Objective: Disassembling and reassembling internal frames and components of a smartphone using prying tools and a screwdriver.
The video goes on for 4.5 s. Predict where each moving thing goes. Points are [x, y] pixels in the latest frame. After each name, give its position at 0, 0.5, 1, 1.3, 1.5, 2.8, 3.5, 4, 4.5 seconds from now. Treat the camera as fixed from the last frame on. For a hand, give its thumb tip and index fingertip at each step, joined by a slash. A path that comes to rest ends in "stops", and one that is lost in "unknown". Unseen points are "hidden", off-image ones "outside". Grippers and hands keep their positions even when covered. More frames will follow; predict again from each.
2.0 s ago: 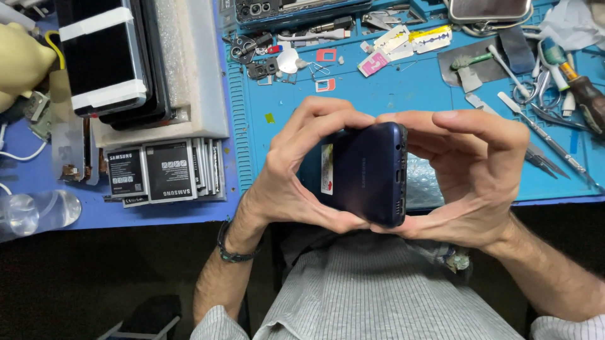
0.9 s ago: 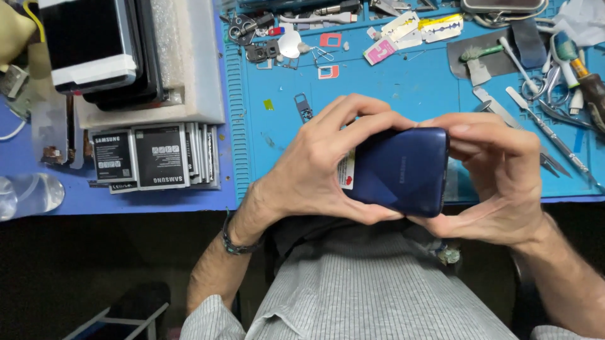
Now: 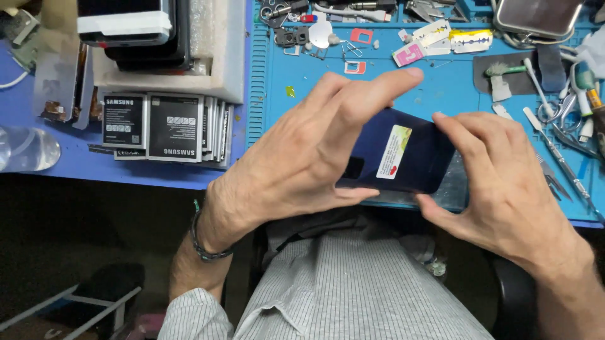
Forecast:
Samsung smartphone: [392, 154] [409, 113] [375, 106] [374, 86] [376, 97] [346, 127] [356, 136] [348, 149] [406, 162]
purple prying pick: hidden [483, 135] [483, 135] [483, 135] [483, 137] [406, 150] [405, 158] [413, 167] [461, 175]
left hand: [375, 195]/[396, 86] [422, 148]/[374, 12] [394, 82]/[340, 18] [405, 84]/[330, 15] [406, 89]/[332, 43] [316, 97]/[306, 95] [345, 126]/[316, 127] [378, 137]/[350, 136] [452, 160]/[409, 149]
right hand: [419, 190]/[443, 115] [433, 214]/[399, 158] [529, 121]/[540, 100] [547, 133]/[560, 120] [494, 141]/[499, 131] [402, 150]/[425, 142] [411, 159]/[418, 163] [410, 171]/[438, 169] [447, 187]/[488, 185]

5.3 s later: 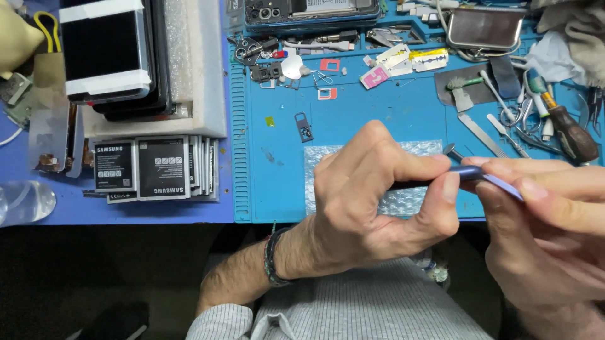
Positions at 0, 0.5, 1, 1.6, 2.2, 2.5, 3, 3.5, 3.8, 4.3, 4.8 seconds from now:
Samsung smartphone: [430, 179] [433, 188] [435, 192] [386, 206] [465, 174] [393, 164] [394, 164] [392, 165] [391, 169] [386, 169] [358, 168]
purple prying pick: [503, 186] [504, 196] [477, 195] [409, 213] [542, 185] [457, 176] [457, 178] [459, 177] [473, 182] [470, 183] [437, 174]
left hand: [450, 174]/[435, 166] [451, 182]/[438, 183] [430, 198]/[440, 179] [406, 281]/[392, 181] [431, 159]/[454, 162] [426, 158]/[408, 154] [451, 162]/[426, 155] [459, 171]/[427, 166] [461, 179]/[432, 158] [435, 164]/[440, 155] [418, 168]/[424, 164]
right hand: [493, 176]/[520, 199] [494, 188]/[530, 203] [488, 204]/[495, 205] [434, 265]/[412, 224] [531, 178]/[567, 198] [447, 169]/[468, 174] [445, 170]/[463, 179] [443, 168]/[469, 178] [459, 175]/[482, 180] [458, 173]/[477, 186] [455, 186]/[440, 177]

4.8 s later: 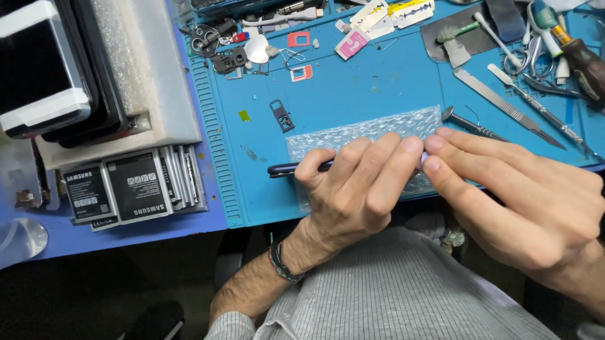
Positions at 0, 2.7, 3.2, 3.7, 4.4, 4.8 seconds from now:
Samsung smartphone: [336, 164] [297, 139] [309, 127] [331, 157] [408, 148] [397, 145]
dark blue phone back cover: hidden hidden hidden [507, 44] [500, 60] [482, 86]
left hand: [404, 154]/[408, 150] [250, 242]/[302, 79] [276, 131]/[326, 111] [294, 128]/[298, 93] [379, 130]/[325, 84] [327, 177]/[287, 125]

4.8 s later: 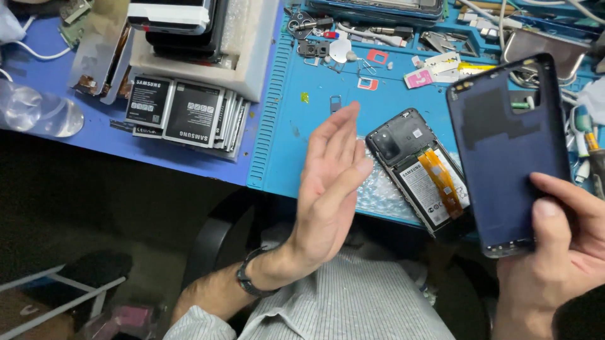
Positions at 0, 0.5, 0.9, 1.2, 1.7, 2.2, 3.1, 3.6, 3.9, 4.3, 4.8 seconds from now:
Samsung smartphone: [423, 173] [423, 173] [423, 173] [423, 173] [430, 176] [434, 179] [416, 180] [410, 176] [419, 175] [441, 174] [402, 164]
dark blue phone back cover: [509, 156] [305, 132] [290, 125] [291, 132] [286, 126] stops
slim grey precision screwdriver: hidden [507, 198] [507, 198] [507, 198] [507, 198] [507, 198] [507, 198] [540, 182] [527, 185] [543, 188] [544, 184]
left hand: [365, 165]/[349, 112] [250, 192]/[241, 176] [289, 190]/[278, 183] [288, 194]/[284, 190] [294, 201]/[281, 185] [349, 225]/[346, 214] [405, 228]/[428, 149] [402, 224]/[438, 135] [408, 220]/[457, 140] [425, 211]/[458, 151] [440, 209]/[438, 206]
right hand: [544, 205]/[548, 179] [295, 190]/[316, 136] [287, 186]/[293, 129] [332, 186]/[335, 153] [410, 225]/[481, 164] [430, 215]/[490, 157] [494, 192]/[516, 179] [542, 179]/[545, 159] [540, 182]/[542, 164] [548, 189]/[546, 170] unknown

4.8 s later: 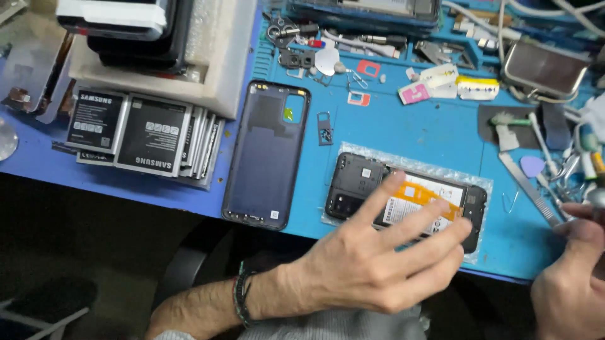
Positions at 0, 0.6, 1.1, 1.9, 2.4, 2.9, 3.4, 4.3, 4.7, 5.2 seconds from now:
slim grey precision screwdriver: [559, 216] [571, 217] [583, 213] [554, 244] [537, 242] [533, 237] [532, 236] [537, 225] [546, 222] [549, 225]
left hand: [456, 258]/[453, 253] [435, 256]/[443, 240] [446, 251]/[464, 242] [448, 245]/[456, 237] [446, 244]/[455, 236] [446, 240]/[451, 235] [444, 240]/[451, 233] [446, 242]/[453, 235] [451, 245]/[455, 239] [453, 241]/[459, 239]

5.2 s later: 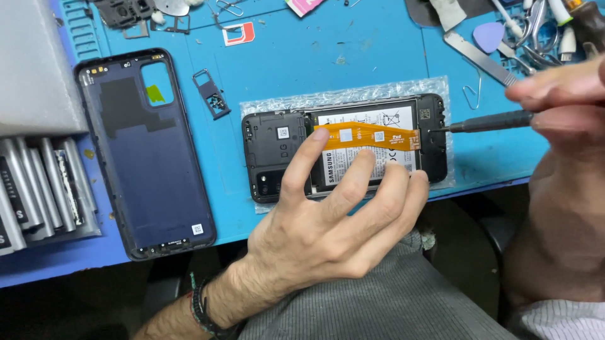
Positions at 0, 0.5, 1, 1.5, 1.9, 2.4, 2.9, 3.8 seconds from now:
Samsung smartphone: [345, 147] [346, 145] [344, 148] [340, 148] [347, 152] [346, 152] [346, 151] [314, 170]
slim grey precision screwdriver: [515, 120] [521, 109] [518, 107] [496, 107] [481, 107] stops
brown-handled screwdriver: hidden hidden hidden [601, 30] [601, 30] [579, 82] [560, 128] hidden
left hand: [406, 181]/[412, 177] [399, 176]/[412, 176] [400, 180]/[412, 177] [395, 181]/[408, 175] [411, 200]/[425, 180] [401, 186]/[417, 181] [394, 182]/[413, 181] [147, 134]/[184, 167]
right hand: [579, 121]/[543, 120] [594, 111]/[556, 71] [589, 110]/[548, 80] unknown

